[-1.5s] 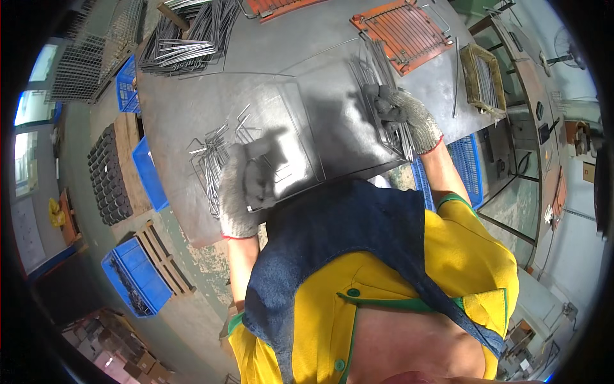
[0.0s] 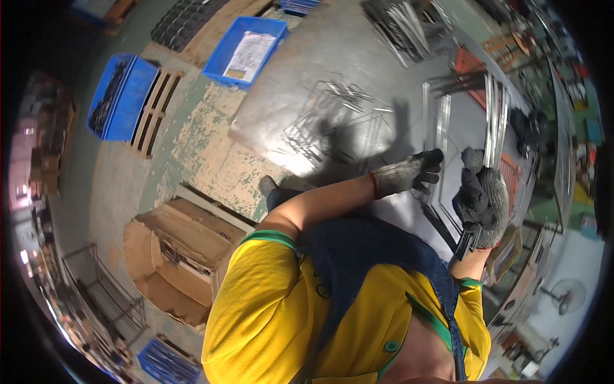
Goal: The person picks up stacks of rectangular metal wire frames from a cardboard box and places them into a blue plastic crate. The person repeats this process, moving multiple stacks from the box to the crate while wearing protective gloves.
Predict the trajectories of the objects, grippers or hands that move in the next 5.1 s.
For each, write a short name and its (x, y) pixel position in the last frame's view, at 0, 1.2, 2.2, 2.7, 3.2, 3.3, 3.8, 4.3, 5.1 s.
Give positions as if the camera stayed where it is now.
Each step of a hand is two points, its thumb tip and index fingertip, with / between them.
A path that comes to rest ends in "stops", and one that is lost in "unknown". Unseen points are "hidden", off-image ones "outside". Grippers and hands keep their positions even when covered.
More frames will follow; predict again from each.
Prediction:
small stack of wire frames: (475, 163) (208, 62) (243, 80) (239, 72) (239, 72) (239, 72) (239, 72) (239, 72) hidden
single thin rectangular wire frame: (357, 130) (357, 130) (357, 130) (357, 130) (357, 130) (357, 130) (423, 155) (428, 187) (215, 190)
left hand: (430, 152)/(439, 160) (191, 163)/(195, 165) (181, 155)/(179, 158) (179, 140)/(177, 146) (180, 93)/(181, 95) (188, 91)/(190, 93) (258, 107)/(267, 103) (312, 122)/(304, 130) (261, 157)/(259, 156)
right hand: (463, 180)/(464, 159) (207, 59)/(202, 62) (240, 91)/(245, 90) (226, 82)/(226, 85) (217, 143)/(219, 148) (231, 159)/(231, 162) (418, 191)/(419, 198) (417, 225)/(411, 222) (196, 192)/(200, 190)

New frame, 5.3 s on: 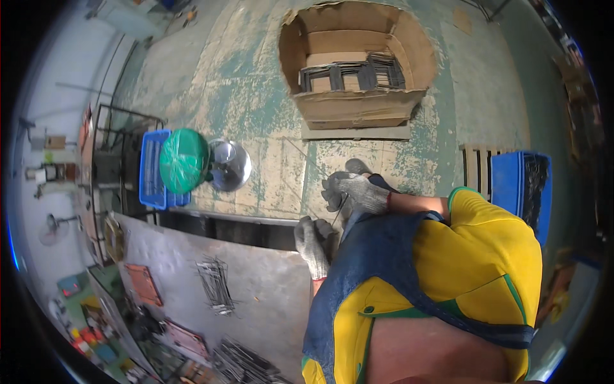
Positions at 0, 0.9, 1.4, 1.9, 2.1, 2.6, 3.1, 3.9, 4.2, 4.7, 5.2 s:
single thin rectangular wire frame: (312, 182) (389, 28) (388, 53) (378, 63) (378, 63) (378, 63) (378, 63) (378, 63) (378, 63) (378, 63) hidden
thick stack of wire frames: hidden (332, 111) (332, 111) (332, 111) (332, 111) (332, 111) (332, 117) (333, 109) (337, 90) (350, 58) (355, 53)
left hand: (307, 221)/(307, 218) (347, 113)/(347, 117) (322, 86)/(317, 85) (317, 94)/(317, 95) (323, 101)/(322, 98) (330, 104)/(328, 100) (331, 105)/(329, 102) (333, 102)/(331, 100) (331, 99)/(327, 95) (361, 75)/(361, 74) (335, 73)/(325, 65)
right hand: (337, 184)/(329, 184) (422, 38)/(417, 38) (410, 52)/(406, 52) (348, 79)/(347, 80) (343, 88)/(345, 94) (333, 118)/(338, 119) (339, 120)/(334, 125) (342, 114)/(338, 123) (341, 102)/(337, 113) (362, 59)/(357, 76) (358, 28)/(347, 51)

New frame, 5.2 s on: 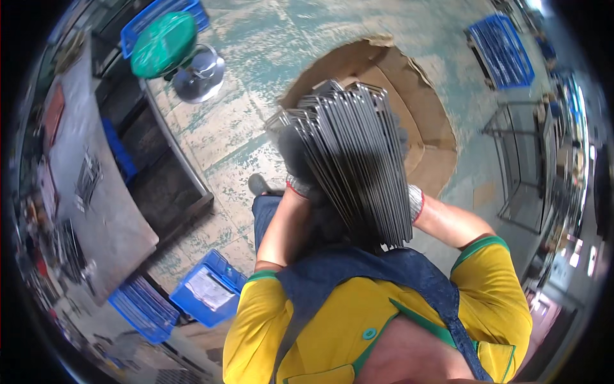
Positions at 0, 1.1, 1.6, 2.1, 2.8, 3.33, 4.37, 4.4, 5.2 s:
thick stack of wire frames: (350, 158) (113, 304) (119, 259) (133, 237) (126, 234) (130, 218) (111, 252) (111, 249) (104, 254)
left hand: (320, 141)/(325, 121) (89, 316)/(86, 284) (92, 229)/(101, 216) (98, 204)/(107, 194) (140, 279)/(143, 269) (154, 246)/(157, 231) (126, 269)/(127, 268) (125, 269)/(129, 266) (103, 264)/(102, 252)
right hand: (383, 148)/(343, 152) (118, 282)/(120, 286) (110, 225)/(113, 243) (127, 202)/(137, 197) (114, 219)/(121, 193) (142, 255)/(141, 237) (122, 244)/(123, 247) (124, 243)/(124, 246) (123, 260)/(118, 257)

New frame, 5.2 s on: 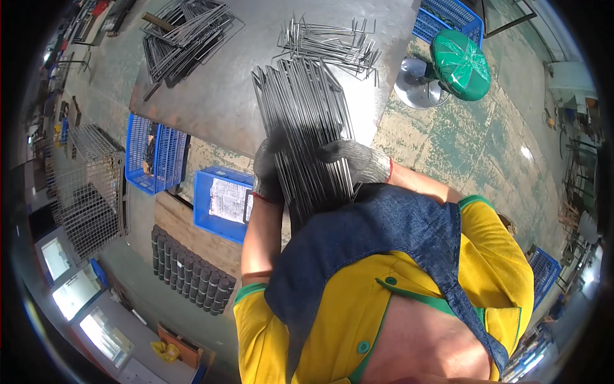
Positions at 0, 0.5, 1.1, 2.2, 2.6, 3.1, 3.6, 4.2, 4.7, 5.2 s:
right hand: (329, 175)/(312, 157) (333, 158)/(332, 161) (344, 155)/(342, 157) (347, 149)/(344, 148) (342, 155)/(341, 155) (350, 153)/(346, 152) (341, 157)/(344, 155) (337, 154)/(336, 147) (337, 147)/(336, 145) (343, 149)/(340, 142)

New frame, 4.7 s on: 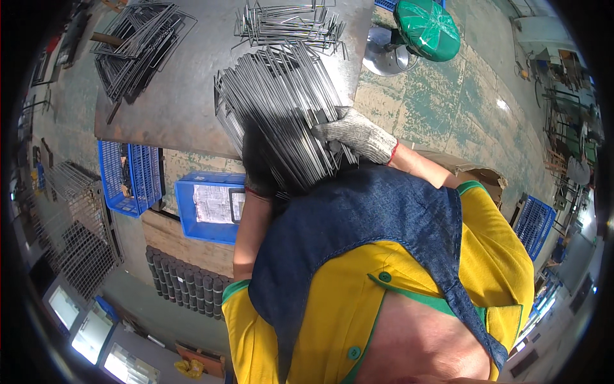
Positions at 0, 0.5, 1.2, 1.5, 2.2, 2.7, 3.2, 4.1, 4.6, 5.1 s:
right hand: (316, 129)/(315, 126) (323, 129)/(318, 122) (318, 127)/(322, 131) (318, 131)/(320, 132) (313, 130)/(314, 132) (317, 128)/(317, 127) (324, 123)/(317, 121) (322, 126)/(317, 121) (320, 132)/(315, 132) (330, 121)/(319, 118)

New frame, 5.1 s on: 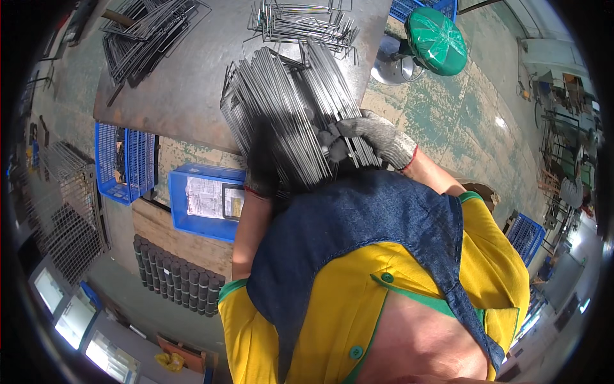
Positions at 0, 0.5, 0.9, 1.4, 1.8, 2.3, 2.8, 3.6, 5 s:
left hand: (261, 119)/(288, 114) (260, 122)/(282, 117) (266, 134)/(274, 123) (271, 123)/(288, 119) (272, 124)/(287, 118) (272, 122)/(304, 121) (277, 139)/(284, 125) (286, 144)/(293, 132) (282, 138)/(290, 125)
right hand: (337, 124)/(326, 121) (331, 125)/(319, 131) (332, 125)/(320, 131) (338, 112)/(315, 127) (335, 117)/(318, 128) (339, 113)/(321, 120) (332, 109)/(311, 121) (321, 103)/(305, 118) (336, 97)/(315, 107)

